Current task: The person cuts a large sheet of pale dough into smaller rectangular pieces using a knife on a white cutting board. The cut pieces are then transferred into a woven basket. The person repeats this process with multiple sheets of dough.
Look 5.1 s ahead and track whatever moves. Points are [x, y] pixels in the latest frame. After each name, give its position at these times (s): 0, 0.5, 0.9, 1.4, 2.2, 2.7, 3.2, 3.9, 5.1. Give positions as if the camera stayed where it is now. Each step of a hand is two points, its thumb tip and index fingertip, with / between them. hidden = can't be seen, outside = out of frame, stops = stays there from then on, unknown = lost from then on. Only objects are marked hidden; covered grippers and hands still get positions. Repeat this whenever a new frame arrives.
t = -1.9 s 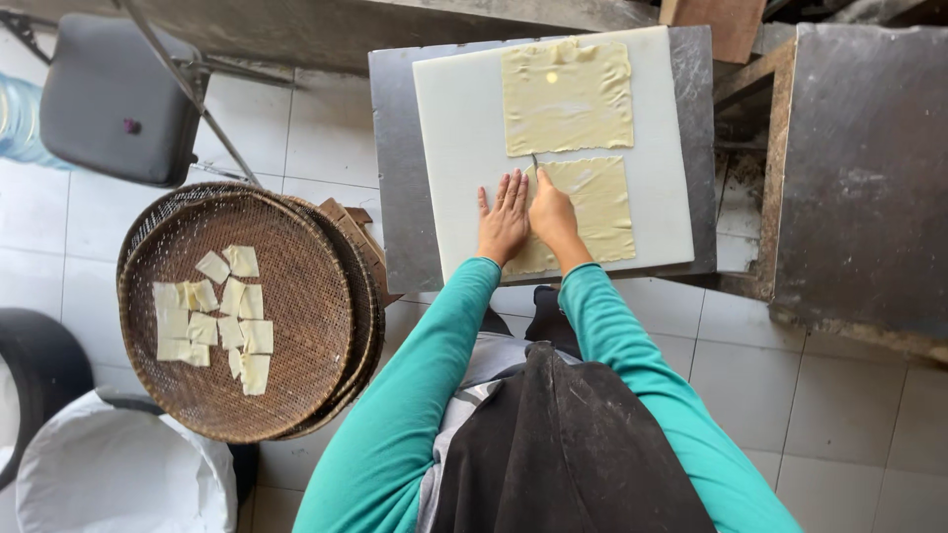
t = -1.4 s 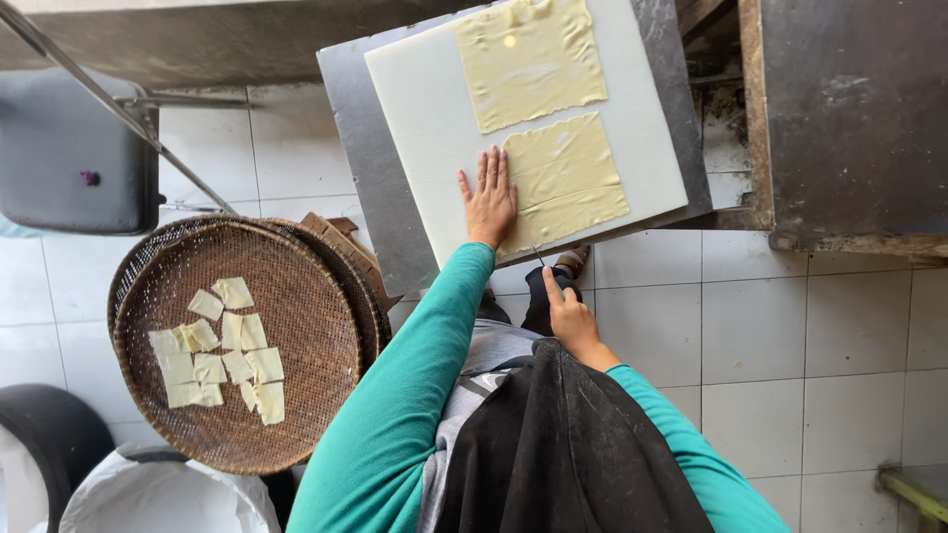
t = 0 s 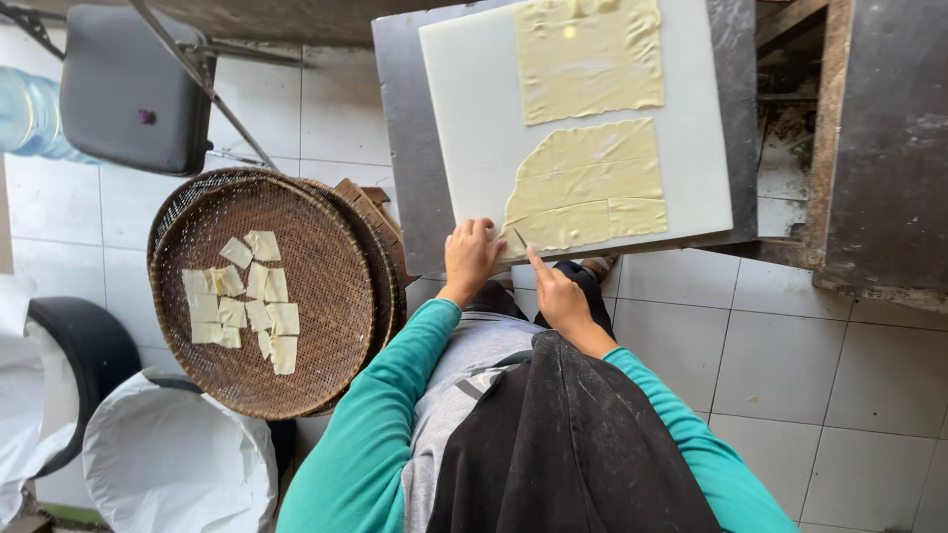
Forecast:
knife with teal handle: [526, 246] [525, 236] [535, 256] [593, 132] [599, 8] [604, 50] [721, 38] [604, 111] [761, 164]
white cutting board: [575, 121] [575, 121] [575, 121] [575, 121] [575, 121] [575, 121] [575, 121] [575, 121] [598, 130]
square dough sheet: [591, 58] [591, 58] [591, 58] [591, 58] [591, 58] [591, 58] [591, 58] [591, 58] [606, 70]
left hand: [501, 240]/[489, 225] [510, 241]/[507, 211] [515, 236]/[510, 203] [540, 125]/[528, 83] [546, 92]/[544, 17] [547, 114]/[554, 20] [552, 89]/[546, 19] [574, 55]/[562, 13] [473, 210]/[463, 220]
right hand: [537, 278]/[531, 246] [530, 275]/[530, 240] [540, 288]/[532, 250] [593, 170]/[596, 137] [632, 28]/[607, 29] [635, 68]/[615, 70] [720, 66]/[716, 55] [611, 156]/[614, 122] [742, 157]/[752, 163]

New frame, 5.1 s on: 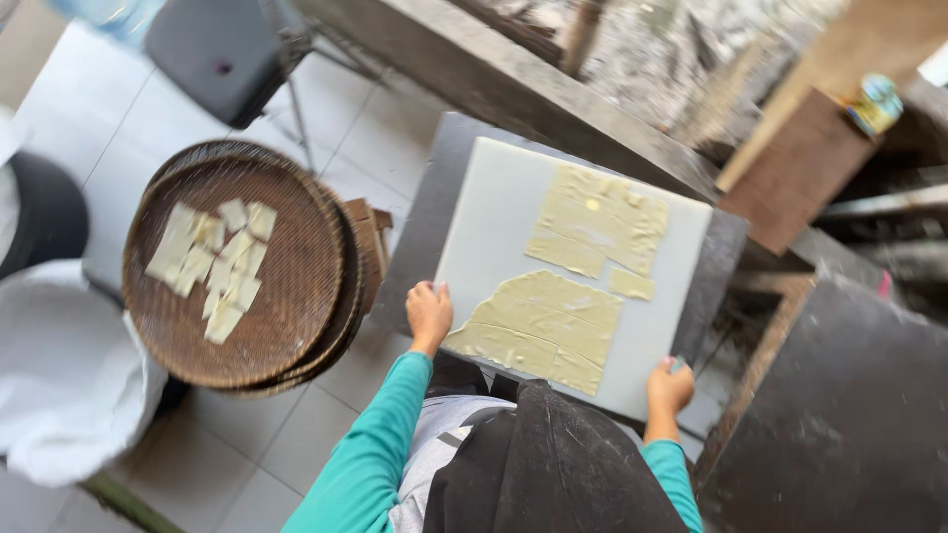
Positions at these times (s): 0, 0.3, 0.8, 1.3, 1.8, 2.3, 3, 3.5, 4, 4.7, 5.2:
knife with teal handle: [675, 366] [660, 328] [568, 284] [473, 239] [629, 376] [887, 452] [921, 457] stops
white cutting board: [569, 271] [528, 276] [248, 270] [346, 306] [522, 277] [579, 274] stops
dough sheet with slanted corner: [542, 329] [530, 321] [303, 275] [243, 263] stops
square dough sheet: [598, 227] [566, 211] [269, 220] [257, 204] stops
wide rectangular dough sheet: hidden hidden hidden hidden hidden hidden outside outside outside [664, 403] [720, 343]
left hand: [440, 283]/[429, 285] [399, 293]/[404, 298] [193, 378]/[213, 378] [264, 383]/[279, 378] [404, 264]/[401, 261] [490, 282]/[481, 265] [873, 381]/[887, 371] outside [840, 483]/[836, 443] [649, 415]/[667, 383] [698, 315]/[708, 285]
right hand: [668, 350]/[675, 358] [638, 329]/[638, 331] [334, 182]/[356, 177] [471, 261]/[483, 267] [619, 359]/[629, 376] [843, 453]/[885, 452] outside outside outside [715, 390]/[703, 365] [753, 326]/[743, 277]

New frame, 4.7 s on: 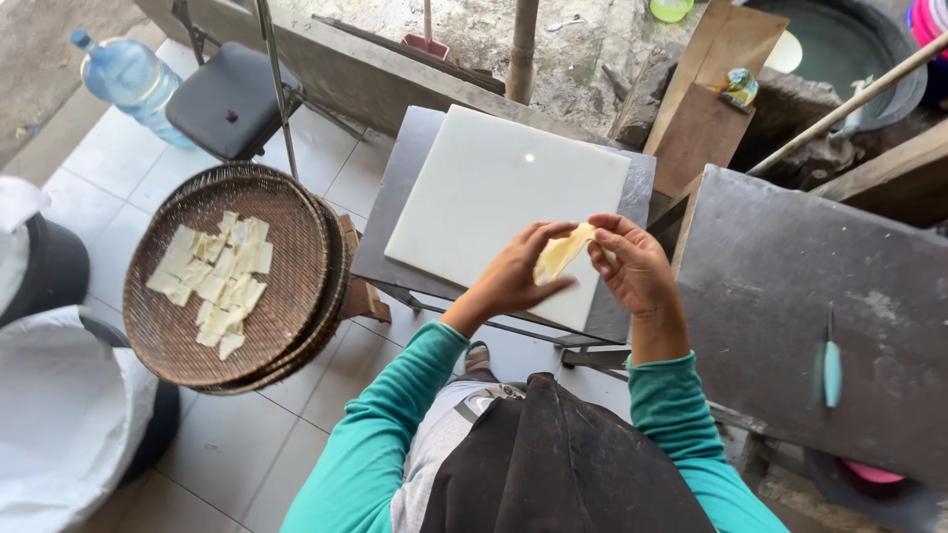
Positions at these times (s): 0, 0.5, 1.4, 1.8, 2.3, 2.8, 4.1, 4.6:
knife with teal handle: [831, 360] [831, 360] [831, 360] [831, 360] [799, 287] [780, 246] [447, 129] [599, 198]
wide rectangular dough sheet: [564, 252] [588, 191] [598, 136] [508, 171] [521, 190] [506, 176] stops
left hand: [561, 275]/[562, 233] [575, 182]/[572, 152] [531, 124]/[541, 109] [431, 182]/[426, 181] [461, 166]/[443, 161] [441, 146]/[433, 136] [435, 175]/[451, 127] [438, 177]/[457, 129]
right hand: [597, 232]/[588, 221] [597, 158]/[592, 140] [607, 66]/[596, 64] [580, 153]/[585, 131] [777, 308]/[808, 309] [756, 258]/[775, 265] [468, 147]/[446, 139] [617, 211]/[595, 198]

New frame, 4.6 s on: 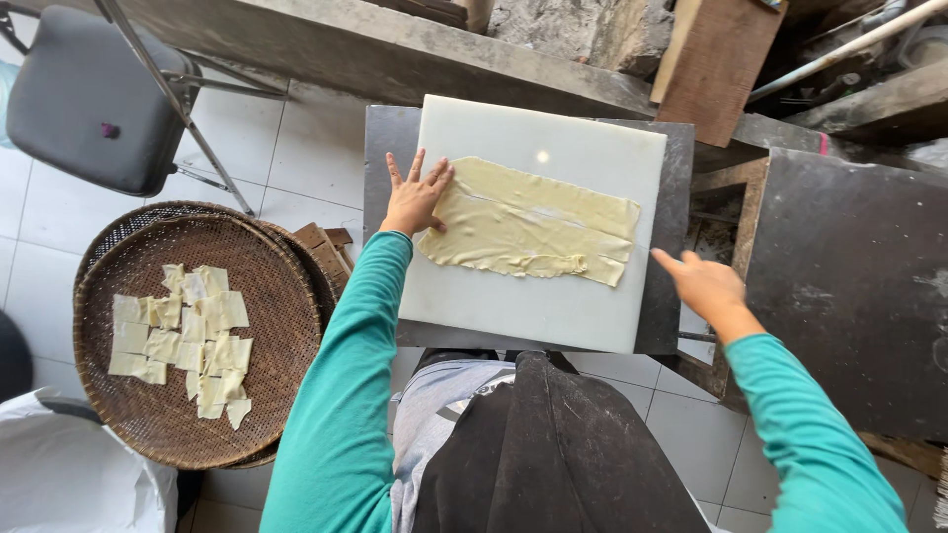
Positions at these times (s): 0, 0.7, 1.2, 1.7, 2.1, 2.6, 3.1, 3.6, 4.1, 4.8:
knife with teal handle: [658, 253] [549, 245] [510, 192] [480, 319] [528, 191] [577, 236] [548, 328] [620, 206] [576, 323] [637, 320]
white cutting board: [532, 221] [532, 221] [532, 221] [532, 221] [532, 221] [532, 221] [532, 221] [532, 221] [532, 221] [517, 234]
left hand: [443, 236]/[454, 165] [433, 248]/[450, 177] [472, 212]/[466, 171] [474, 213]/[474, 180] [513, 228]/[515, 195] [544, 230]/[543, 195] [564, 235]/[567, 201] [560, 237]/[562, 201] [596, 236]/[603, 204] [388, 275]/[381, 281]
right hand: [683, 272]/[651, 249] [579, 263]/[548, 247] [516, 209]/[518, 187] [477, 342]/[486, 309] [525, 213]/[533, 198] [570, 262]/[579, 242] [536, 358]/[554, 328] [620, 225]/[630, 202] [565, 350]/[582, 322] [613, 329]/[621, 339]

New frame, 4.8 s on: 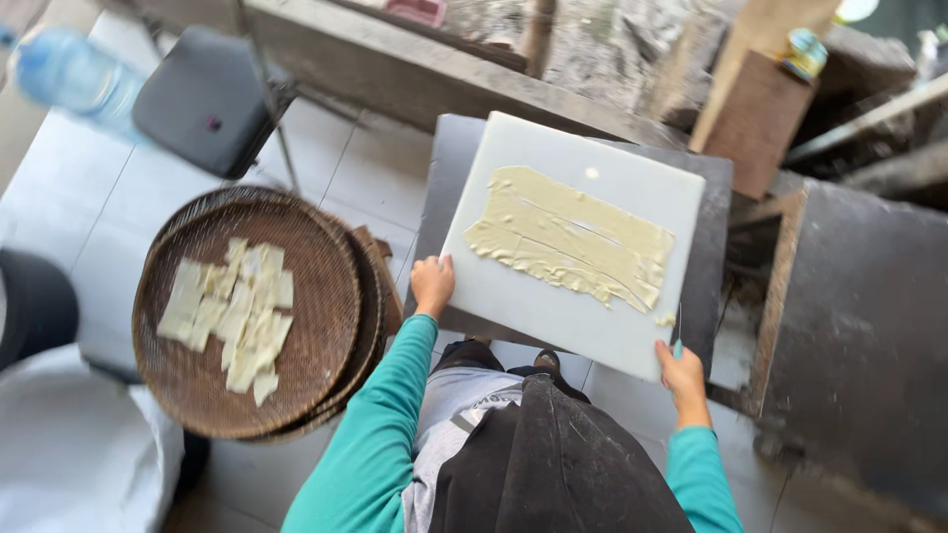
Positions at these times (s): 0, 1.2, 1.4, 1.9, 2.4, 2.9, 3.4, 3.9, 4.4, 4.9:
knife with teal handle: [677, 342] [603, 285] [675, 333] [758, 495] outside outside outside outside outside [744, 194]
white cutting board: [570, 241] [442, 279] [533, 260] [556, 194] stops
wide rectangular dough sheet: [572, 238] [257, 295] stops
long narrow dough sheet: hidden hidden hidden hidden hidden outside outside outside outside [621, 267]
left hand: [449, 253]/[440, 260] [337, 407]/[343, 403] [403, 316]/[404, 316] [484, 260]/[466, 248] outside outside outside outside outside/[709, 490] [481, 256]/[488, 240]
right hand: [654, 338]/[662, 351] [584, 299]/[584, 305] [653, 324]/[653, 328] [767, 475]/[750, 474] outside outside outside outside outside [713, 194]/[715, 197]

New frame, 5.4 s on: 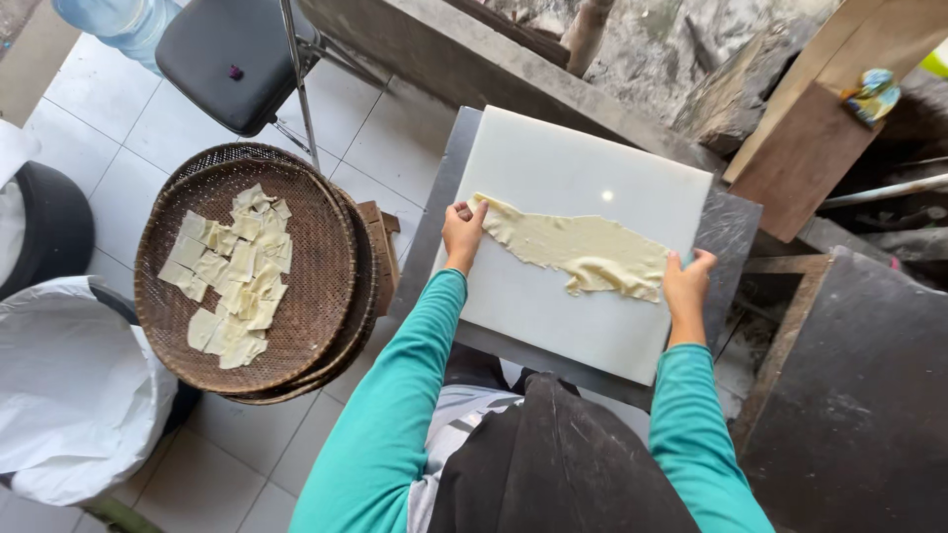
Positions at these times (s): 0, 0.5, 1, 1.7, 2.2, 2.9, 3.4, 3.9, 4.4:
knife with teal handle: [689, 256] [525, 222] [550, 241] [592, 285] [654, 262] [607, 309] [656, 245] [709, 294] [703, 222]
long narrow dough sheet: [575, 249] [608, 232] stops
small crumpled dough piece: hidden hidden hidden hidden hidden [646, 283] [670, 200] [667, 213] [688, 224]
left hand: [481, 209]/[466, 206] [503, 233]/[514, 206] [536, 245]/[542, 215] [567, 259]/[572, 215] [573, 264]/[585, 212] [602, 247]/[607, 212] [616, 242]/[621, 199] [669, 197]/[674, 190] [695, 209]/[691, 201]
right hand: [667, 250]/[685, 246] [518, 253]/[530, 224] [541, 278]/[554, 249] [592, 311]/[591, 283] [684, 282]/[655, 260] [604, 328]/[620, 293] [654, 268]/[663, 245] [680, 297]/[689, 292] [671, 228]/[679, 226]

